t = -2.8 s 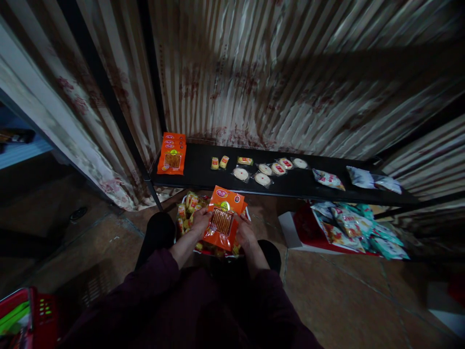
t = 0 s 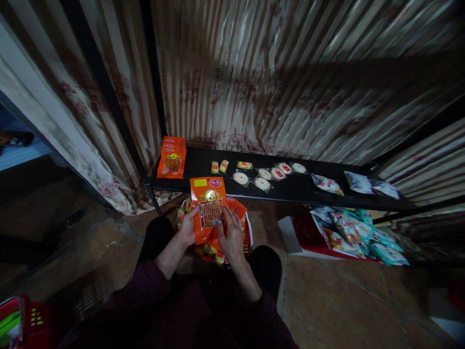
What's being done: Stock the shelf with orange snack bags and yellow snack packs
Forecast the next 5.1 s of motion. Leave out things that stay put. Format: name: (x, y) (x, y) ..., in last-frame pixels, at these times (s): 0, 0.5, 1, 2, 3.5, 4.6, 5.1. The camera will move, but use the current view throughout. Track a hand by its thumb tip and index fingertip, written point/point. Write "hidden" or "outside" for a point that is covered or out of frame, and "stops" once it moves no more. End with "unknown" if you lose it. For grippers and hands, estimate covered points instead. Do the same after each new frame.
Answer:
orange snack bag: (209, 208) (209, 210) (210, 206) (211, 200) (183, 172) (173, 159) (173, 162)
left hand: (202, 206)/(213, 207) (201, 207)/(215, 209) (199, 207)/(210, 209) (204, 211)/(198, 196) (175, 176)/(172, 170) (165, 170)/(167, 163) (165, 171)/(168, 165)
right hand: (222, 221)/(222, 208) (221, 223)/(219, 208) (209, 224)/(217, 209) (215, 213)/(212, 210) (186, 180)/(186, 178) (178, 165)/(178, 165) (179, 169)/(179, 169)

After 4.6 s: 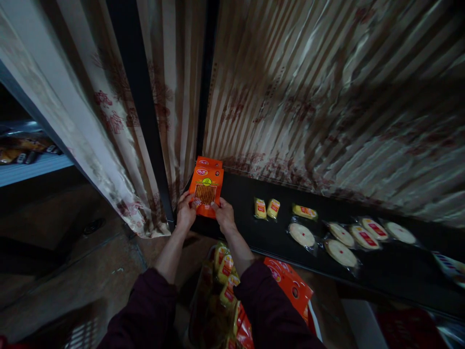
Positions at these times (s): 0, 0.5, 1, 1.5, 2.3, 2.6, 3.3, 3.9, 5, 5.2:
orange snack bag: (206, 191) (205, 194) (205, 194) (205, 194) (205, 194) (206, 194) (206, 197) (205, 199) (206, 203) (206, 203)
left hand: (194, 203)/(197, 195) (193, 205)/(197, 197) (194, 205)/(196, 197) (199, 209)/(201, 199) (207, 206)/(205, 195) (213, 203)/(207, 188) (209, 198)/(200, 184) (208, 197)/(198, 183) (203, 194)/(194, 181) (202, 194)/(195, 180)
right hand: (212, 202)/(210, 200) (211, 205)/(211, 205) (211, 208)/(220, 194) (211, 210)/(214, 200) (218, 201)/(221, 193) (223, 190)/(224, 185) (220, 186)/(221, 184) (218, 186)/(222, 184) unknown

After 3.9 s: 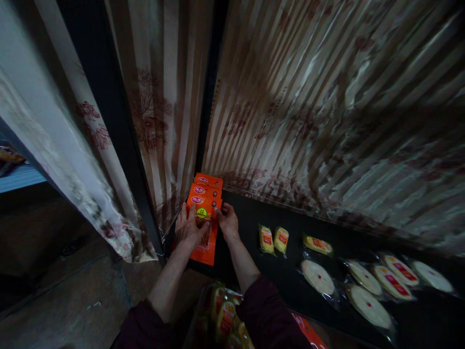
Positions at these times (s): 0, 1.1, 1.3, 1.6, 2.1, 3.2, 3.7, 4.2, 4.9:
left hand: (205, 222)/(194, 205) (199, 219)/(190, 202) (198, 219)/(191, 201) (197, 218)/(191, 201) (203, 221)/(195, 204) (205, 224)/(197, 207) (205, 223)/(197, 206) (205, 224)/(193, 205) (198, 221)/(190, 206)

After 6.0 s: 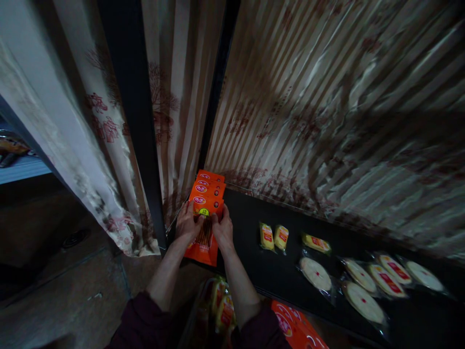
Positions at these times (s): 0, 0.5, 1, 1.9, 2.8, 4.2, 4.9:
left hand: (201, 216)/(192, 202) (199, 215)/(192, 200) (198, 214)/(192, 201) (199, 218)/(196, 207) (202, 217)/(198, 204) stops
right hand: (215, 214)/(224, 205) (215, 205)/(224, 198) (213, 208)/(225, 198) (211, 226)/(220, 216) (220, 200)/(224, 197) unknown

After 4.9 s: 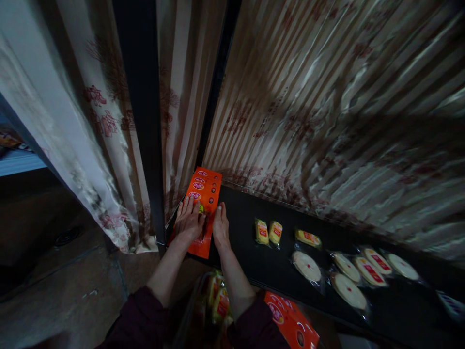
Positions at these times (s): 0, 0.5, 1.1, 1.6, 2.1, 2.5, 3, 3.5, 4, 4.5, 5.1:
orange snack bag: (288, 329) (288, 329) (288, 329) outside outside outside outside hidden hidden hidden hidden
left hand: (202, 215)/(199, 202) (199, 216)/(197, 205) (230, 284)/(237, 269) outside outside outside outside outside outside outside/(270, 348) outside
right hand: (219, 205)/(221, 201) (214, 218)/(217, 212) (259, 317)/(259, 290) outside outside outside outside outside outside outside outside

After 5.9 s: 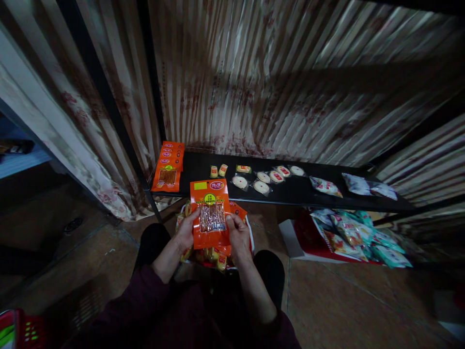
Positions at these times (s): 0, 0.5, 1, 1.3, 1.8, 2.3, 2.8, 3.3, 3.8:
orange snack bag: (211, 214) (211, 214) (210, 214) (209, 211) (213, 210) (214, 207) (207, 208) (207, 204) (204, 204)
left hand: (202, 208)/(210, 212) (200, 208)/(209, 209) (201, 207)/(210, 208) (205, 209)/(211, 208) (210, 213)/(213, 205) (207, 216)/(202, 203) (202, 211)/(200, 207) (200, 209)/(199, 204) (195, 211)/(195, 205)
right hand: (228, 217)/(224, 217) (228, 216)/(231, 205) (224, 217)/(220, 207) (212, 218)/(215, 205) (218, 216)/(215, 210) (224, 212)/(220, 212) (218, 216)/(217, 212) (215, 219)/(215, 208) (215, 213)/(212, 208)

